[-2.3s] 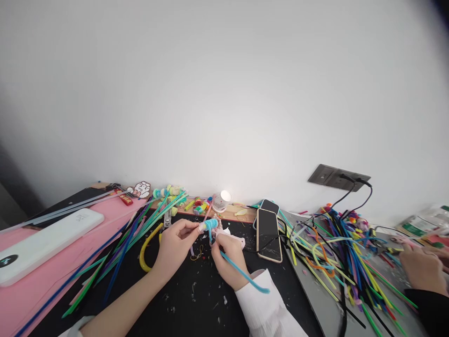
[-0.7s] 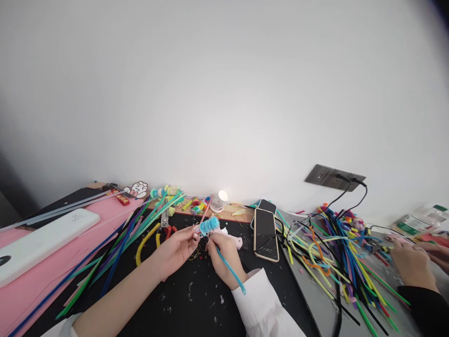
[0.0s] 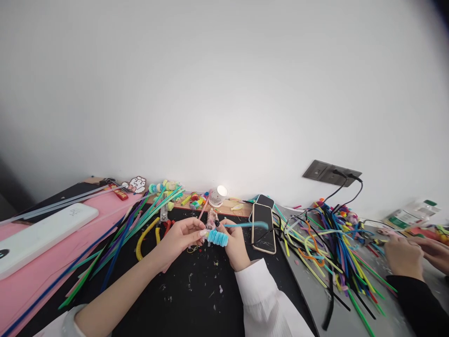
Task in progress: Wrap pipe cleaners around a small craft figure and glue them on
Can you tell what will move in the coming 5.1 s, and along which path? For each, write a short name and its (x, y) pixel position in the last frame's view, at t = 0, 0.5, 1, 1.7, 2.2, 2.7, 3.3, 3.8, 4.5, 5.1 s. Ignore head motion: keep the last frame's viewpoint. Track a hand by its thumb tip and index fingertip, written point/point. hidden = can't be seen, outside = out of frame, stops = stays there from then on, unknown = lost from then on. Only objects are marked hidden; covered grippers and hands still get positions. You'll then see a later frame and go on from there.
left hand: (208, 231)/(205, 231) (210, 238)/(208, 239) (211, 239)/(210, 240) (214, 249)/(211, 231) (209, 235)/(205, 226) (194, 212)/(197, 223) (192, 211)/(195, 214) (198, 216)/(190, 216) (197, 217)/(190, 211) (195, 216)/(191, 207)
right hand: (216, 222)/(218, 233) (216, 223)/(219, 233) (221, 223)/(218, 233) (227, 223)/(222, 230) (232, 220)/(227, 228) (231, 220)/(226, 229) (229, 221)/(225, 230) (224, 222)/(220, 232) stops

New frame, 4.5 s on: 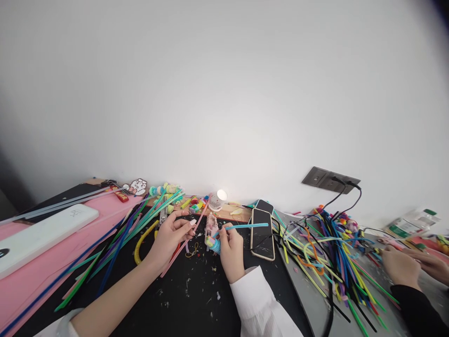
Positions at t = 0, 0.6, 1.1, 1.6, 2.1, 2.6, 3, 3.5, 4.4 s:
small craft figure wrapped in blue pipe cleaner: (213, 243) (213, 244) (214, 243) (213, 244) (208, 249) (207, 244) (206, 229) stops
left hand: (196, 221)/(189, 215) (194, 220)/(190, 211) (197, 221)/(195, 220) (204, 229)/(210, 235) (208, 242)/(211, 240) (210, 245)/(206, 233) (207, 240)/(201, 229) (208, 233)/(201, 225) (210, 237)/(209, 223)
right hand: (223, 227)/(219, 237) (224, 228)/(221, 238) (226, 227)/(222, 236) (224, 228)/(220, 236) (217, 232)/(213, 240) (215, 233)/(210, 239) (214, 234)/(209, 241) (216, 232)/(217, 243) (218, 232)/(219, 240)

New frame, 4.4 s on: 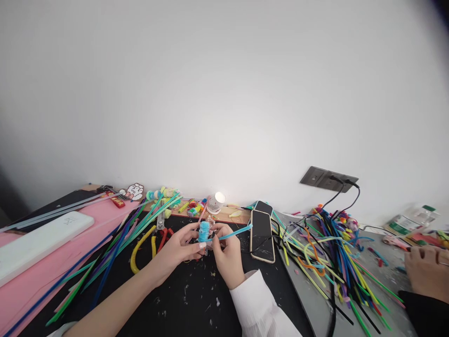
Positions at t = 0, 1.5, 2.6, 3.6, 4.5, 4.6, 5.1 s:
small craft figure wrapped in blue pipe cleaner: (204, 231) (198, 237) (194, 230) (197, 232) (199, 237) stops
left hand: (207, 240)/(207, 226) (202, 236)/(201, 229) (196, 227)/(192, 226) (200, 234)/(199, 226) (201, 242)/(204, 234) (201, 245)/(204, 236) (200, 244)/(201, 236)
right hand: (216, 235)/(217, 244) (217, 233)/(210, 236) (213, 237)/(208, 246) (217, 233)/(211, 241) (224, 230)/(219, 231) stops

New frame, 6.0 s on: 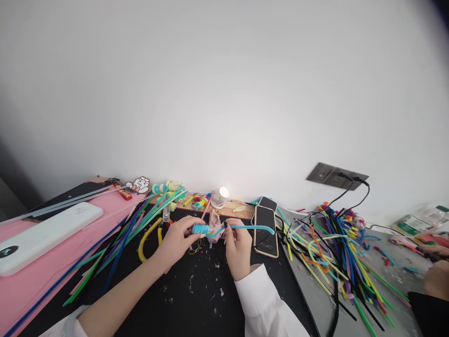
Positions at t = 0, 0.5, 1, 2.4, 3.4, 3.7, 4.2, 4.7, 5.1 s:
small craft figure wrapped in blue pipe cleaner: (201, 229) (209, 246) (209, 241) (186, 218) (188, 218) (187, 218) (188, 219) stops
pink hot glue gun: (215, 225) (215, 225) (215, 225) (215, 227) (225, 223) stops
left hand: (203, 233)/(206, 227) (209, 253)/(214, 243) (210, 246)/(209, 235) (191, 219)/(188, 219) (192, 219)/(190, 217) (192, 219)/(190, 218) (192, 220)/(190, 218) (194, 222)/(192, 221) (194, 223)/(192, 224)
right hand: (229, 226)/(224, 227) (229, 223)/(226, 230) (226, 224)/(226, 236) (225, 239)/(219, 221) (220, 228)/(216, 217) (218, 231)/(213, 220) stops

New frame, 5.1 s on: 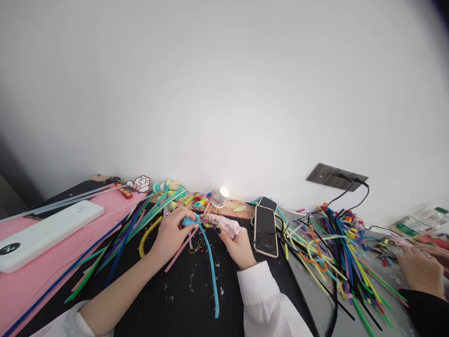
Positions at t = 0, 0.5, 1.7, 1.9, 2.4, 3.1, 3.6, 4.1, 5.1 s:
small craft figure wrapped in blue pipe cleaner: (190, 221) (191, 223) (189, 221) (190, 221) (190, 222) (191, 223) (190, 221) (189, 219) (205, 239)
pink hot glue gun: (224, 225) (223, 226) (222, 225) (222, 225) (223, 225) (224, 224) (227, 222) (218, 228) (215, 225)
left hand: (195, 222)/(193, 223) (195, 224)/(194, 227) (194, 222)/(192, 222) (194, 223)/(192, 224) (195, 224)/(192, 225) (195, 224)/(193, 229) (192, 222)/(192, 227) (193, 220)/(190, 220) (203, 243)/(205, 244)
right hand: (219, 229)/(213, 219) (220, 231)/(220, 233) (217, 232)/(213, 222) (218, 231)/(212, 222) (219, 231)/(213, 221) (220, 229)/(216, 222) (225, 227)/(226, 229) (224, 239)/(223, 227) (221, 225)/(223, 243)

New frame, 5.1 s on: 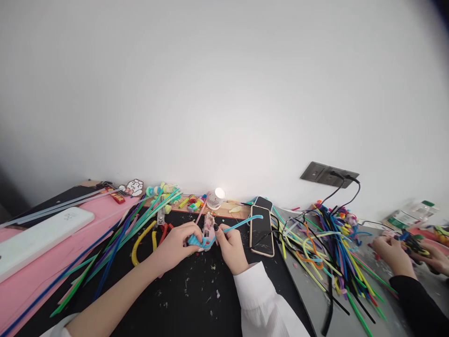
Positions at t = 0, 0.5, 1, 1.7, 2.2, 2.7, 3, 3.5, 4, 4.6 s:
small craft figure wrapped in blue pipe cleaner: (199, 242) (207, 251) stops
left hand: (198, 246)/(200, 246) (204, 254)/(205, 250) (206, 254)/(209, 245) (208, 247)/(209, 245) (204, 249)/(207, 240) (206, 253)/(205, 246) (205, 255)/(204, 248) (206, 255)/(204, 248) (207, 255)/(206, 244) (210, 254)/(208, 241)

